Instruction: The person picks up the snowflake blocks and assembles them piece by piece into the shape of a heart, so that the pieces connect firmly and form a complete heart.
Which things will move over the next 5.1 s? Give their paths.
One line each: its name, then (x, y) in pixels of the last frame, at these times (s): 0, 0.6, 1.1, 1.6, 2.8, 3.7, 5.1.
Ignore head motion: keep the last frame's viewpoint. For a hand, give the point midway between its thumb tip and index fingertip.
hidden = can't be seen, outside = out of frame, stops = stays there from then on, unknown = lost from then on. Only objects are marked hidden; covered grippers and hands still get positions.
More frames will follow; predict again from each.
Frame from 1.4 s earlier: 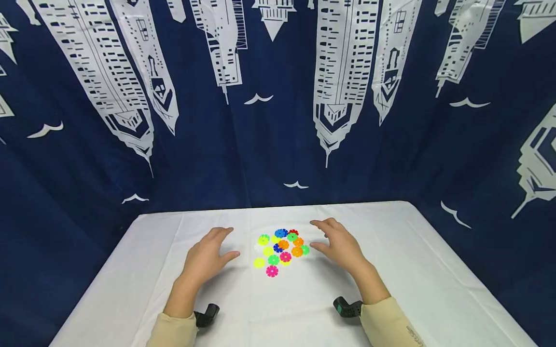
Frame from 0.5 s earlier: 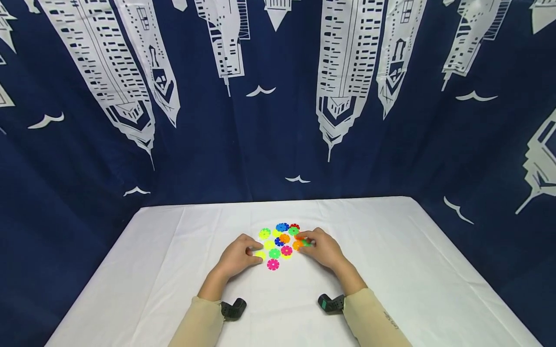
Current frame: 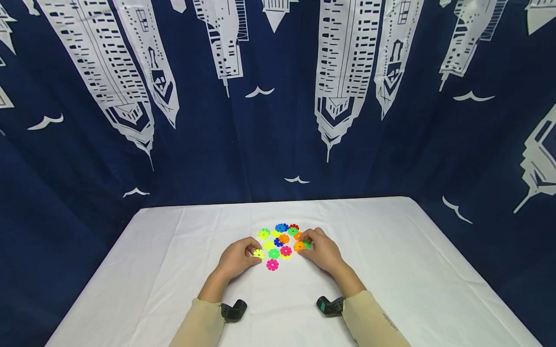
yellow snowflake block: (258, 254) (253, 240) (261, 213) (275, 212) (283, 221) (283, 224) (266, 212)
orange snowflake block: (299, 246) (301, 235) (302, 206) (301, 205) (296, 217) (293, 219) (277, 216)
left hand: (266, 254) (262, 242) (271, 209) (283, 210) (289, 217) (291, 219) (275, 210)
right hand: (305, 246) (307, 234) (307, 205) (305, 203) (300, 214) (297, 218) (291, 249)

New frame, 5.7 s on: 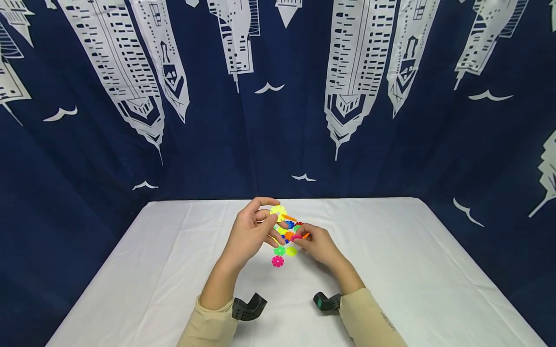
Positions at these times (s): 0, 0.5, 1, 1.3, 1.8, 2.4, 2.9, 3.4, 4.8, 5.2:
yellow snowflake block: (278, 212) (281, 215) (288, 222) (286, 225) (288, 228) (279, 210) (283, 214) (276, 216) stops
orange snowflake block: (289, 218) (286, 227) (290, 234) (287, 235) (288, 237) (290, 212) (295, 213) (287, 213) stops
pink snowflake block: (297, 237) (299, 210) (296, 214) (292, 218) (293, 218) (277, 198) (278, 206) (267, 211) stops
left hand: (284, 209) (289, 212) (294, 217) (292, 218) (293, 217) (285, 208) (294, 213) stops
right hand: (301, 240) (302, 210) (300, 213) (296, 215) (295, 215) (306, 207) (306, 214) (303, 209) (322, 232) (323, 236)

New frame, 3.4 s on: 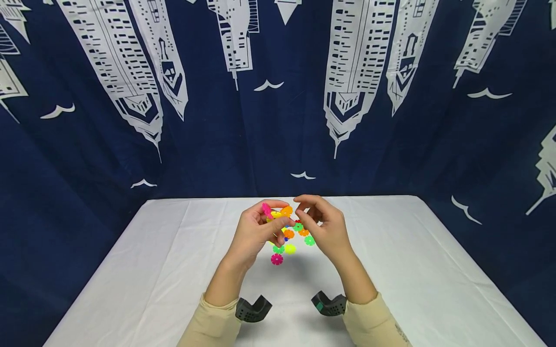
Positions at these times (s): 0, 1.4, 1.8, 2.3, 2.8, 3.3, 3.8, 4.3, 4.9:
white snowflake block: hidden (316, 233) (319, 234) (316, 234) (317, 215) (311, 203) (301, 208) stops
right hand: (302, 207) (321, 230) (322, 234) (321, 230) (323, 215) (317, 200) (307, 206) stops

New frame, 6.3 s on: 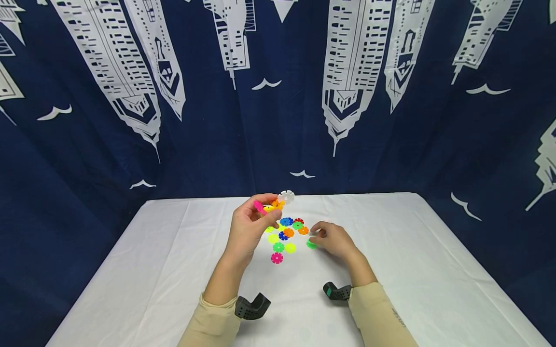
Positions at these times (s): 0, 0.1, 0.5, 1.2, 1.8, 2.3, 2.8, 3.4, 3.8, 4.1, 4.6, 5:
yellow snowflake block: (268, 208) (267, 208) (267, 208) (265, 207) (279, 214) (293, 233) (293, 238) (292, 239) (290, 241) (291, 243) (290, 238) (290, 236)
orange snowflake block: (279, 204) (277, 203) (277, 204) (275, 203) (289, 209) (290, 225) (287, 228) stops
pink snowflake block: (259, 207) (258, 206) (257, 206) (257, 203) (271, 209) (281, 234) (279, 239) (278, 242) (276, 244) (275, 246) (276, 241) (277, 240)
white snowflake block: (287, 198) (286, 196) (285, 196) (284, 196) (295, 202) (289, 212) (285, 213) (285, 211) (288, 214) (287, 214) (283, 211) (282, 211)
green snowflake block: (312, 244) (312, 241) (312, 241) (308, 210) (307, 204) (301, 211) (302, 207) (301, 208) (299, 210) (297, 211) stops
left hand: (286, 205) (284, 203) (285, 203) (284, 203) (296, 209) (295, 212) (290, 214) (289, 210) (290, 211) (291, 211) (289, 209) (285, 206)
right hand: (317, 236) (317, 241) (318, 243) (311, 213) (310, 207) (303, 215) (304, 210) stops

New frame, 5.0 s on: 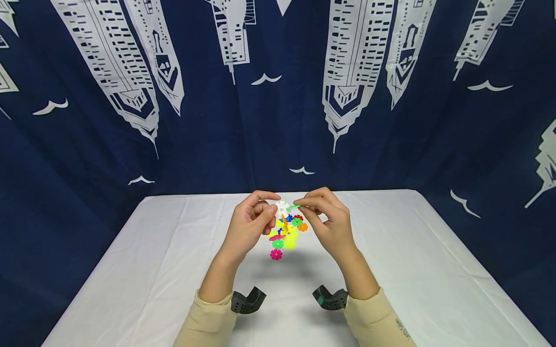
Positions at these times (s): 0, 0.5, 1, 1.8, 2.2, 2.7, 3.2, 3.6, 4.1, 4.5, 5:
white snowflake block: (281, 208) (275, 214) (268, 210) (268, 211) (269, 212) (271, 215) (272, 216) (274, 217) (278, 220) (276, 218) (275, 211)
green snowflake block: (294, 207) (288, 211) (282, 204) (282, 205) (283, 207) (285, 209) (287, 210) (288, 212) (292, 215) (291, 212) (286, 208)
yellow snowflake block: (289, 245) (289, 245) (289, 245) (290, 244) (290, 245) (294, 221) (306, 199) (301, 205) (301, 206) (300, 205) (296, 205)
left hand: (285, 203) (297, 212) (290, 207) (290, 207) (291, 207) (292, 211) (294, 213) (298, 215) (302, 216) (299, 213) (294, 205)
right hand: (304, 206) (298, 211) (300, 206) (295, 245) (297, 246) (300, 223) (311, 199) (306, 203) (306, 204) (306, 203) (303, 201)

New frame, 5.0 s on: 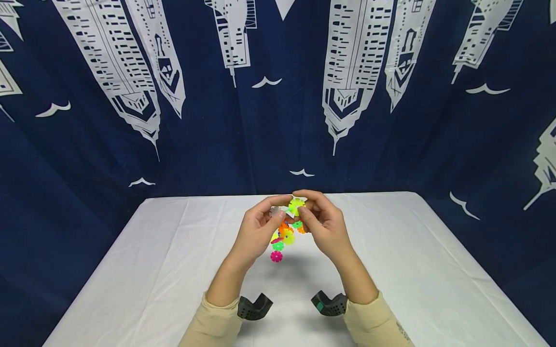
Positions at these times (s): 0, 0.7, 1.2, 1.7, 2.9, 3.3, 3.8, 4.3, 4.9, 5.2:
yellow snowflake block: (288, 237) (275, 242) (273, 241) (271, 241) (269, 240) (270, 240) (269, 241) (270, 242) (271, 247) (269, 248)
orange snowflake block: (282, 229) (269, 224) (269, 237) (268, 233) hidden hidden hidden hidden hidden hidden
pink snowflake block: (276, 240) hidden hidden (262, 244) hidden hidden (262, 244) (262, 245) (263, 250) (262, 251)
green snowflake block: (286, 209) (278, 214) (273, 212) (270, 210) (269, 211) (270, 211) (268, 211) (270, 213) (274, 217) (274, 218)
yellow snowflake block: (296, 206) (291, 210) (286, 207) (281, 204) (281, 205) (281, 206) (279, 205) (282, 207) (287, 212) (287, 213)
green snowflake block: (278, 246) (278, 246) (278, 246) (278, 246) (279, 247) (278, 247) (284, 232) (291, 214) (302, 206) (299, 208)
right hand: (303, 203) (298, 205) (293, 214) (285, 239) (285, 248) (287, 246) (289, 231) (296, 213) (308, 203) (305, 206)

